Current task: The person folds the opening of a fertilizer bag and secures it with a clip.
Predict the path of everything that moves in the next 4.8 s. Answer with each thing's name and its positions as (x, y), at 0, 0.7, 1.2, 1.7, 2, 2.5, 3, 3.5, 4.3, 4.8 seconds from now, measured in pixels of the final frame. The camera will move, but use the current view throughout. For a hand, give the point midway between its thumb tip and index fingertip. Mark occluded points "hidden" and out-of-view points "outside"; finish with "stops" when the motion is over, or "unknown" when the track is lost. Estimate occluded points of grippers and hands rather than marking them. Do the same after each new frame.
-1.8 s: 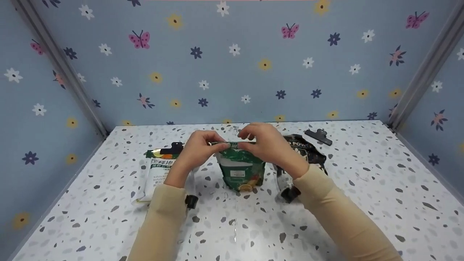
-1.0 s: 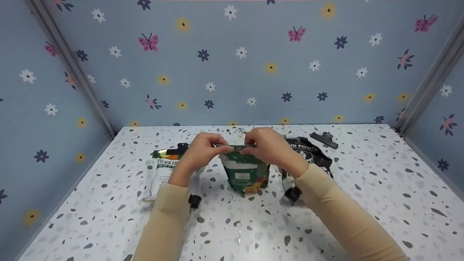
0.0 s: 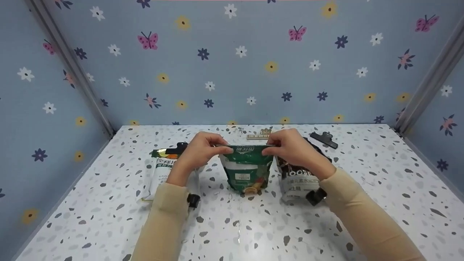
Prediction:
metal clip with piano-key pattern: (260, 136) (260, 136) (260, 136) (260, 136) (260, 136) (261, 135) (258, 137) (258, 130) (255, 124) (253, 134)
right hand: (260, 150) (263, 137) (264, 122) (258, 122) (259, 124) (258, 134) (258, 129) (256, 125) (253, 116) (252, 125)

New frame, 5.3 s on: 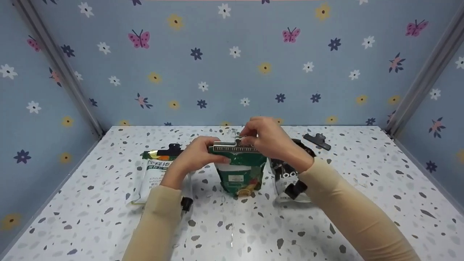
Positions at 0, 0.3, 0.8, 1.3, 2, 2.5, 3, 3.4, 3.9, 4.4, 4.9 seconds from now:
green fertilizer pouch with fruit picture: (240, 172) (240, 172) (240, 172) (242, 173) (241, 173) (241, 173) (238, 173) (236, 176) (234, 181) (233, 182) (229, 182)
metal clip with piano-key pattern: (237, 146) (234, 149) (234, 148) (240, 149) (240, 149) (240, 145) (237, 143) (236, 147) (236, 157) (235, 158) (233, 161)
left hand: (222, 153) (222, 153) (223, 153) (222, 153) (218, 170) (219, 168) (216, 167) (213, 167) (212, 170) (211, 171) (218, 165)
right hand: (236, 137) (232, 139) (231, 137) (249, 140) (254, 171) (253, 171) (250, 172) (245, 172) (242, 175) (242, 176) (249, 169)

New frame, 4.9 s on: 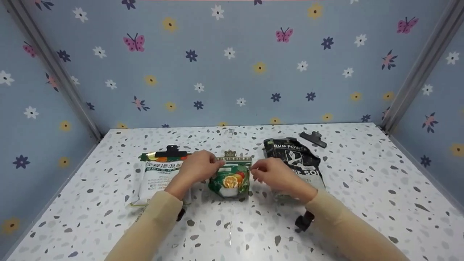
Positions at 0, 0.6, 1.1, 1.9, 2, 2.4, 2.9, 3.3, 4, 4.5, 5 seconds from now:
left hand: (215, 165) (250, 150) (278, 148) (273, 143) (272, 143) (270, 140) (264, 134) (268, 133) (269, 136) stops
right hand: (246, 168) (278, 155) (308, 141) (307, 151) (307, 151) (307, 150) (311, 146) stops

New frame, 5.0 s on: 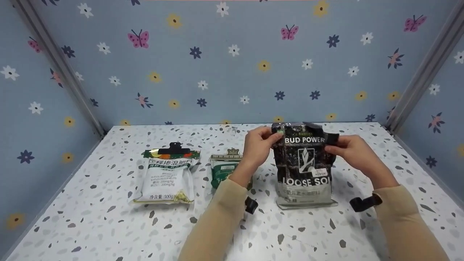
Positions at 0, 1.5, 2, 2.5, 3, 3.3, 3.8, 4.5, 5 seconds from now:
left hand: (271, 135) (279, 131) (279, 134) (280, 134) (283, 135) (284, 134) (296, 129) (306, 127) (307, 128)
right hand: (319, 144) (325, 143) (323, 146) (327, 147) (319, 130) (313, 130) (310, 132) (308, 132) (313, 139)

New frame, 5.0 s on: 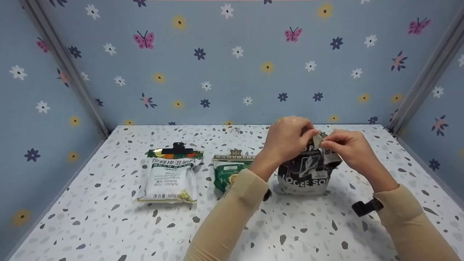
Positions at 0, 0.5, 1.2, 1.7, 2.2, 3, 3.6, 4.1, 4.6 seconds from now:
black clip: hidden hidden hidden (324, 137) (324, 137) (327, 140) (337, 147) (337, 149) (336, 139)
right hand: (316, 141) (323, 152) (322, 146) (322, 132) (321, 134) (321, 138) (329, 141) (332, 138) (335, 131)

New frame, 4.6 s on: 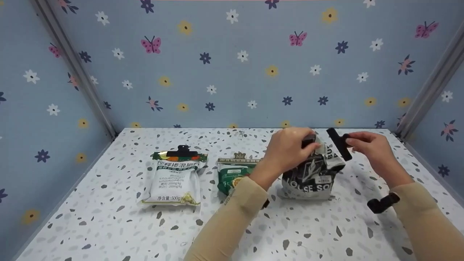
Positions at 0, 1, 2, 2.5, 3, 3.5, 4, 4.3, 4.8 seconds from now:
black clip: (341, 144) (338, 151) (330, 151) (330, 150) (329, 148) (329, 148) (329, 147) (327, 148) hidden
left hand: (310, 140) (311, 140) (312, 134) (301, 133) (284, 151) (286, 157) (280, 157) (281, 159) unknown
right hand: (340, 135) (337, 142) (329, 142) (328, 160) stops

